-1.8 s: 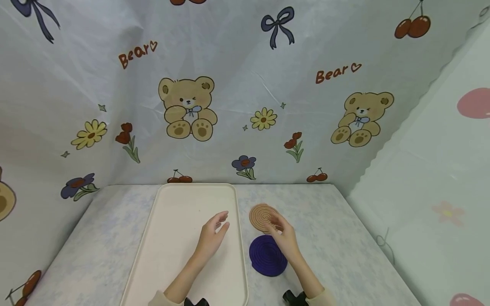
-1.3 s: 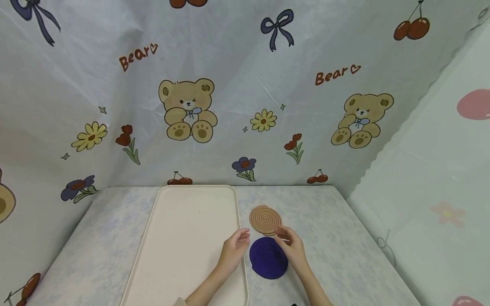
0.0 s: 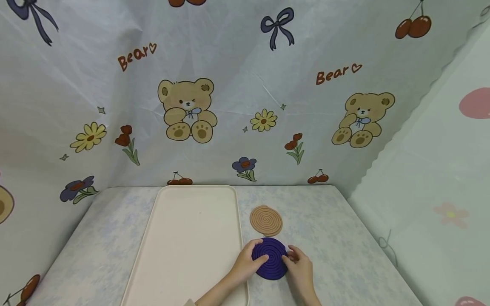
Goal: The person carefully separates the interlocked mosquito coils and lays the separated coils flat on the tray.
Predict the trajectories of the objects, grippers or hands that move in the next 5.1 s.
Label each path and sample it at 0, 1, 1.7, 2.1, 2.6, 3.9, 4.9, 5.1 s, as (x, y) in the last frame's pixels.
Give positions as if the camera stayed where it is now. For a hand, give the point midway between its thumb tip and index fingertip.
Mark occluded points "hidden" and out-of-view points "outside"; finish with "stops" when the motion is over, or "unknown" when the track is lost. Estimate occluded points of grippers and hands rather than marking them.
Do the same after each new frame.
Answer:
purple mosquito coil: (270, 258) (267, 259) (261, 255) (246, 242) (227, 220) (207, 208) stops
purple mosquito coil: (270, 258) (267, 259) (261, 255) (246, 242) (227, 220) (207, 208) stops
left hand: (269, 250) (257, 248) (248, 239) (231, 227) (209, 212) (186, 205) stops
right hand: (290, 252) (290, 252) (284, 243) (270, 230) (250, 207) (233, 202) stops

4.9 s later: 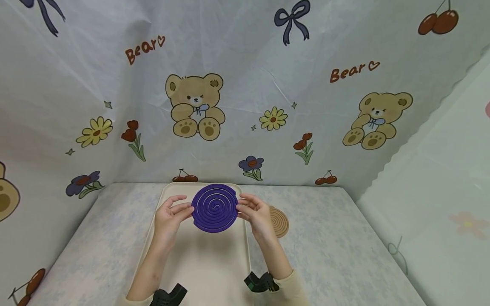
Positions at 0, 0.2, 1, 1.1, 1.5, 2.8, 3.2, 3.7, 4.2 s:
purple mosquito coil: (214, 207) (215, 208) (215, 209) (215, 209) (216, 208) (215, 209) (216, 209) (218, 224) (213, 207)
purple mosquito coil: (215, 207) (216, 208) (216, 209) (215, 209) (216, 208) (215, 209) (216, 209) (218, 224) (214, 207)

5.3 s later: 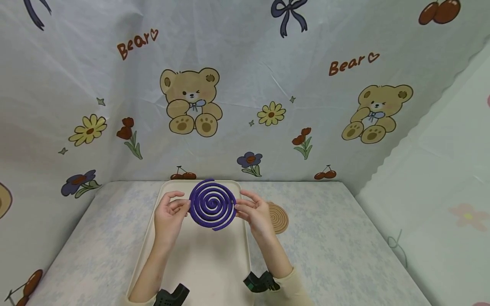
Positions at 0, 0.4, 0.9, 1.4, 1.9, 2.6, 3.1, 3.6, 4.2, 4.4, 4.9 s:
purple mosquito coil: (211, 205) (210, 204) (207, 203) (198, 201) (186, 202) (182, 208) (181, 213) stops
purple mosquito coil: (214, 206) (214, 204) (219, 200) (224, 197) (225, 197) (224, 200) (222, 205) (221, 209) (220, 212) stops
left hand: (189, 199) (188, 199) (185, 199) (179, 199) (167, 203) (164, 210) (163, 214) (164, 212) (167, 208) (169, 208) (173, 205)
right hand: (240, 199) (241, 198) (245, 196) (247, 196) (248, 197) (246, 201) (243, 205) (240, 209) (238, 212) (238, 212) (243, 209)

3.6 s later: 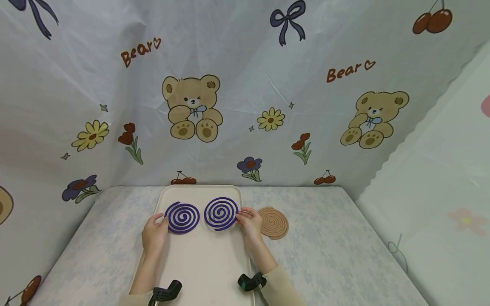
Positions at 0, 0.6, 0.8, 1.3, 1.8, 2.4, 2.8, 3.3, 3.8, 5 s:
purple mosquito coil: (221, 213) (220, 216) (219, 217) (226, 222) stops
left hand: (165, 216) (167, 212) (169, 212) (173, 209) (188, 210) (219, 208) (241, 209) (257, 215) (265, 216) (262, 214)
right hand: (240, 213) (238, 217) (238, 217) (243, 213) (249, 206) (268, 204) (278, 206) (291, 213) (293, 218) (294, 217)

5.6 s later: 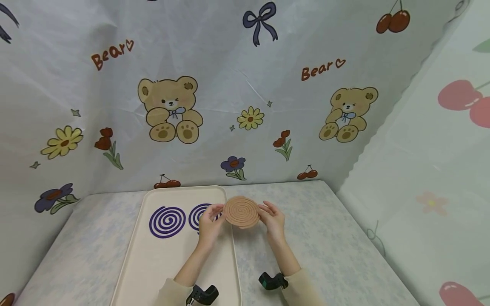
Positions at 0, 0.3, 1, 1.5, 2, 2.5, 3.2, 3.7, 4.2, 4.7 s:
tan mosquito coil: (241, 212) (228, 210) (201, 211) stops
tan mosquito coil: (241, 212) (228, 210) (201, 211) stops
left hand: (227, 210) (212, 209) (183, 209) (181, 208) (182, 209) (180, 209) stops
right hand: (265, 206) (253, 204) (231, 201) stops

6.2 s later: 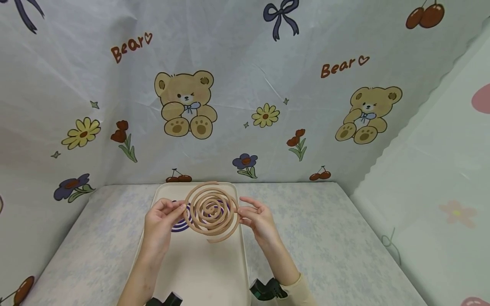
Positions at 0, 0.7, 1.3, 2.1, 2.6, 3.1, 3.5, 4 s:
tan mosquito coil: (208, 209) (200, 206) (186, 209) (172, 235) (172, 243) (171, 259) stops
tan mosquito coil: (216, 215) (222, 213) (223, 212) (223, 213) (220, 216) (219, 218) (218, 219) (221, 226)
left hand: (182, 209) (176, 203) (166, 203) (159, 219) (163, 227) (163, 239) (164, 239) (162, 228)
right hand: (242, 205) (247, 201) (248, 202) (246, 204) (243, 207) (240, 209) (240, 211) (241, 216)

